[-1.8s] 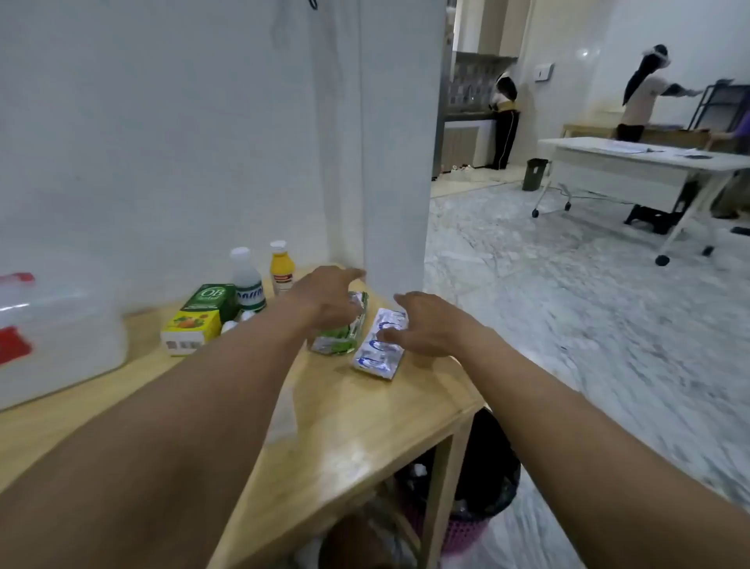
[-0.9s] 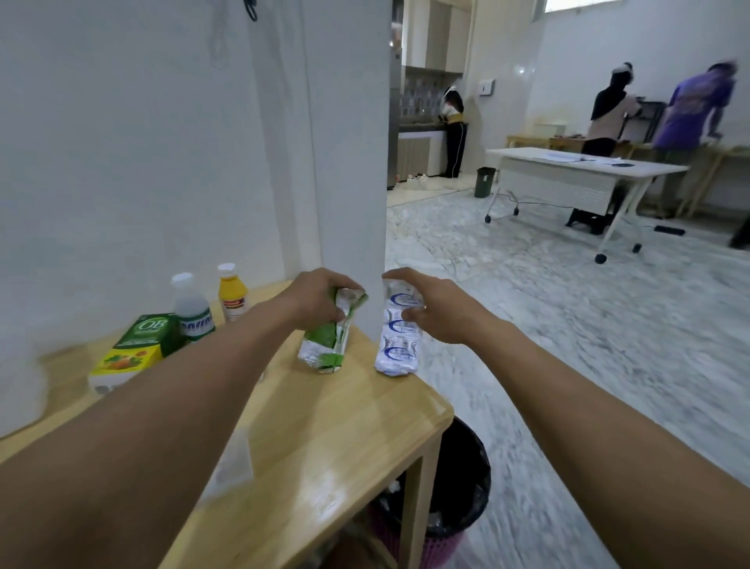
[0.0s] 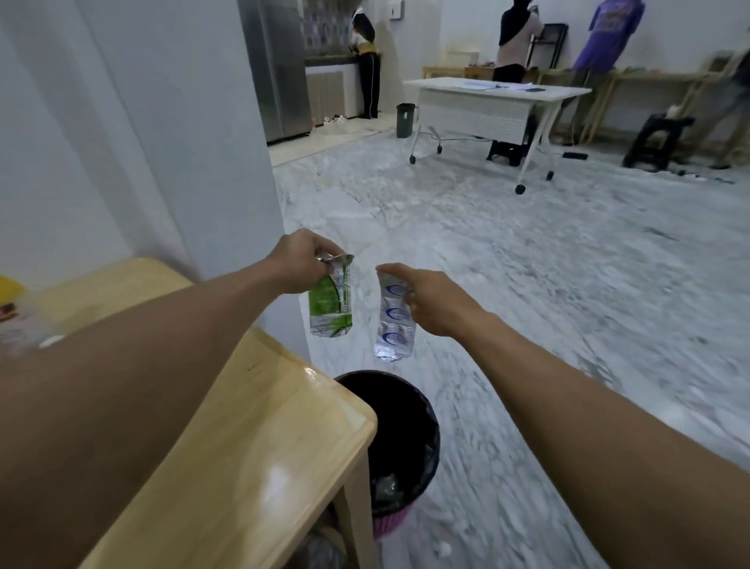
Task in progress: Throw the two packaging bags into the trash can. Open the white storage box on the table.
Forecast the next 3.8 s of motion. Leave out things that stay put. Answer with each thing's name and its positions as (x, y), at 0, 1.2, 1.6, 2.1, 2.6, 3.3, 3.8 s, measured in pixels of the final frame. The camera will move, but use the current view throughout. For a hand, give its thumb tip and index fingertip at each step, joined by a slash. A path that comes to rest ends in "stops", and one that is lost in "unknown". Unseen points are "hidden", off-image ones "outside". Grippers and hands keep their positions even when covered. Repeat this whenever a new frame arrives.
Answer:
green packaging bag: (330, 298) (332, 519) hidden hidden hidden hidden hidden
left hand: (340, 262)/(342, 255) (302, 273)/(300, 248) (32, 226)/(20, 198) unknown
right hand: (417, 294)/(379, 263) (369, 278)/(385, 263) (179, 223)/(229, 186) unknown

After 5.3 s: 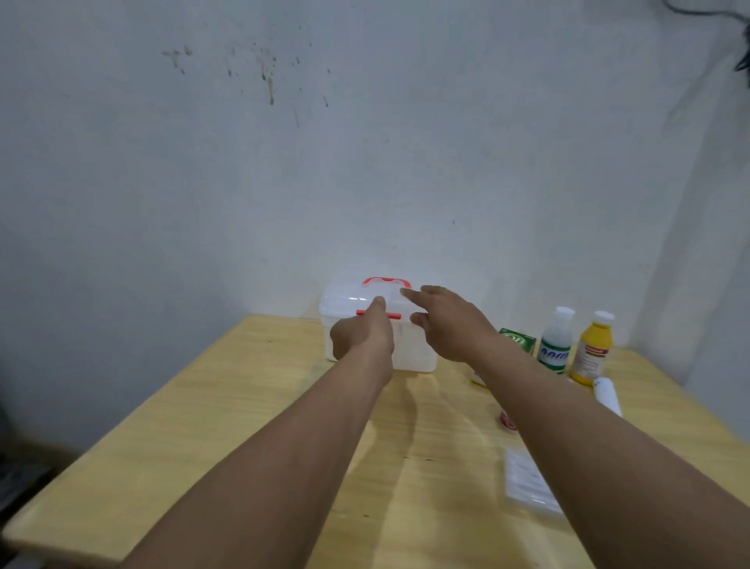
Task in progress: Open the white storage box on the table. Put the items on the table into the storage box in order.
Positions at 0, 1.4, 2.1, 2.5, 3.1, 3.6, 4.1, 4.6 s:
green and yellow medicine carton: (506, 347) (506, 347) (506, 347) (506, 347) (506, 347) (480, 363) (478, 341) (462, 266)
left hand: (376, 300)/(377, 319) (322, 247)/(312, 244) (337, 262)/(322, 231) (340, 266)/(324, 236) (386, 315)/(374, 293) (386, 319)/(374, 304) (367, 307)/(365, 293) (361, 314)/(357, 299)
right hand: (416, 310)/(405, 283) (437, 241)/(450, 258) (426, 289)/(447, 256) (428, 280)/(448, 257) (489, 339)/(493, 336) (472, 349)/(492, 354) (466, 346)/(487, 338) (484, 265)/(486, 257)

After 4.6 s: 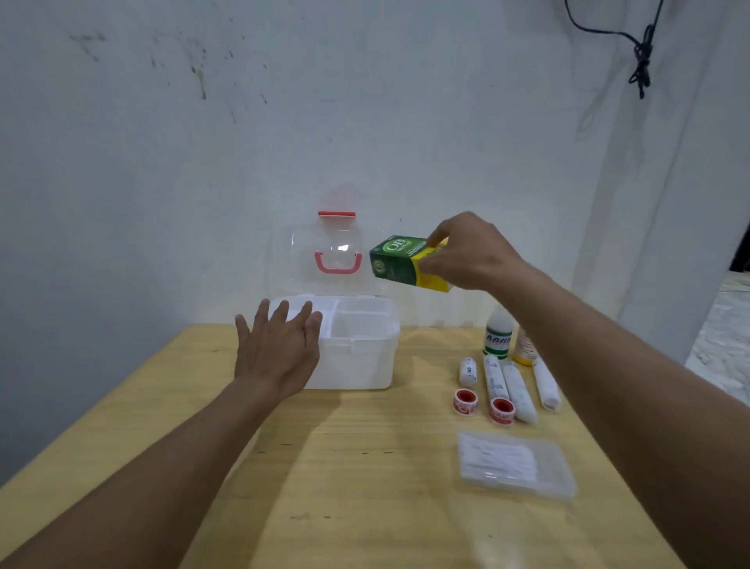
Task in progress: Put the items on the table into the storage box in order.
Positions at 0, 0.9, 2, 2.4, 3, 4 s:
green and yellow medicine carton: (410, 262) (356, 328) hidden hidden hidden hidden
flat clear plastic case: (514, 463) (514, 463) (514, 463) (507, 463) (452, 358) (362, 323)
left hand: (312, 315)/(307, 300) (310, 316)/(309, 302) (329, 335)/(316, 305) (338, 336)/(320, 309) (317, 314)/(310, 302) (297, 316)/(302, 302)
right hand: (429, 260)/(432, 252) (368, 329)/(363, 322) (431, 398)/(445, 355) (522, 492)/(507, 433) (468, 380)/(466, 346) (356, 318)/(362, 314)

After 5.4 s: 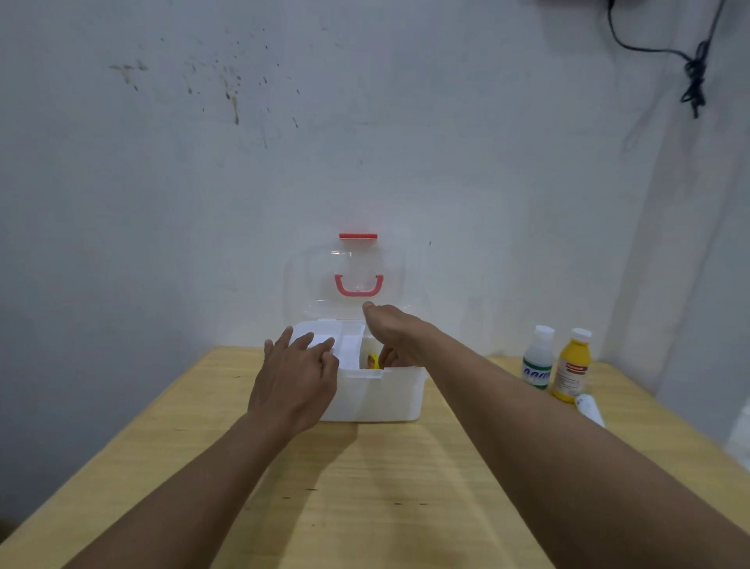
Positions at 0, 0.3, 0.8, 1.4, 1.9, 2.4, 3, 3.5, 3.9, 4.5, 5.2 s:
pair of long white gauze rolls: (588, 408) (588, 408) (588, 408) (587, 445) (594, 454) (623, 454) (432, 337) (409, 357) (400, 361) hidden hidden
left hand: (324, 348)/(331, 335) (324, 346)/(329, 327) (376, 357)/(367, 333) (378, 360)/(369, 332) (379, 363)/(369, 333) (374, 354)/(363, 327) (336, 347)/(328, 327) (335, 347)/(337, 325) (334, 346)/(333, 323) (329, 348)/(326, 320) (343, 355)/(339, 330)
right hand: (371, 303)/(383, 319) (385, 288)/(391, 314) (505, 326)/(509, 331) (569, 430)/(591, 422) (572, 433)/(589, 425) (589, 437)/(607, 418) (427, 344)/(424, 329) (413, 360)/(410, 351) (388, 364)/(372, 356) (414, 314)/(396, 324) (489, 398)/(529, 410)

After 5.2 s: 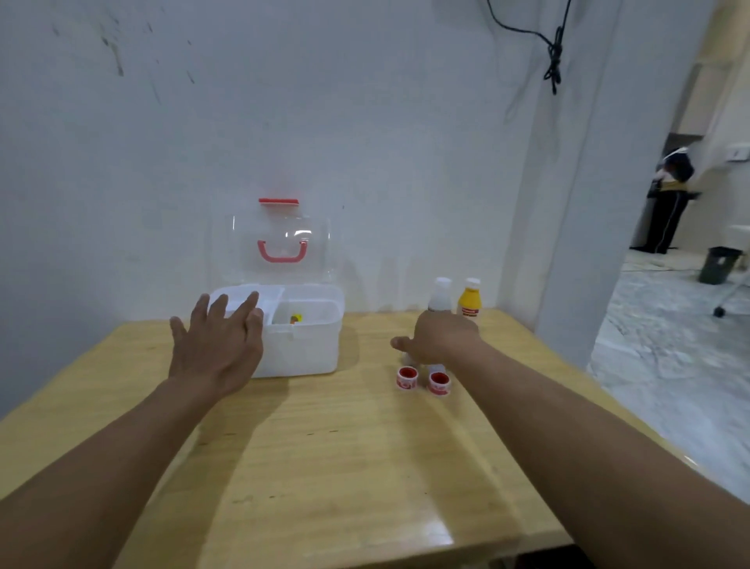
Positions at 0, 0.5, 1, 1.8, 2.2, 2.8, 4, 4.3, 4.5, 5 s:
bunch of small white gauze rolls: (422, 359) (395, 344) (353, 285) (309, 318) hidden hidden hidden hidden hidden hidden
white bottle with green label: (441, 297) (441, 297) (441, 297) (441, 297) (441, 297) (441, 297) (312, 266) (310, 297) (309, 297) (323, 296)
right hand: (392, 340)/(426, 347) (387, 350)/(406, 344) (351, 297)/(355, 282) (307, 320)/(298, 315) (304, 309)/(292, 315) (415, 271)/(407, 263) (329, 234)/(318, 230) (323, 278)/(312, 270) (323, 278)/(308, 267) (401, 271)/(394, 258)

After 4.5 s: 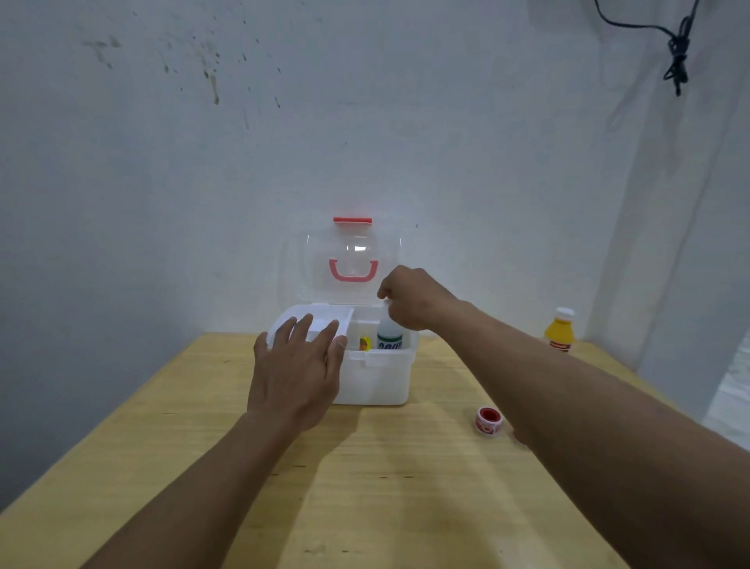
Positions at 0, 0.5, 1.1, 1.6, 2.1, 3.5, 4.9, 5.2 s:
yellow bottle with white cap: (560, 332) (560, 332) (581, 362) (490, 298) (393, 321) (394, 338) stops
pair of red and white tape rolls: (492, 422) (492, 422) (492, 422) (492, 422) (492, 422) (507, 426) (339, 300) (308, 304)
left hand: (335, 338)/(333, 320) (335, 338)/(332, 322) (339, 340)/(334, 322) (330, 335)/(322, 312) (326, 336)/(322, 314) (334, 352)/(323, 321) (292, 344)/(280, 317) (292, 344)/(279, 313)
right hand: (396, 302)/(380, 290) (484, 299)/(474, 283) (561, 326)/(556, 317) (487, 260)/(474, 247) (399, 292)/(382, 279) (518, 441)/(508, 400) (319, 301)/(331, 294) (291, 302)/(295, 293)

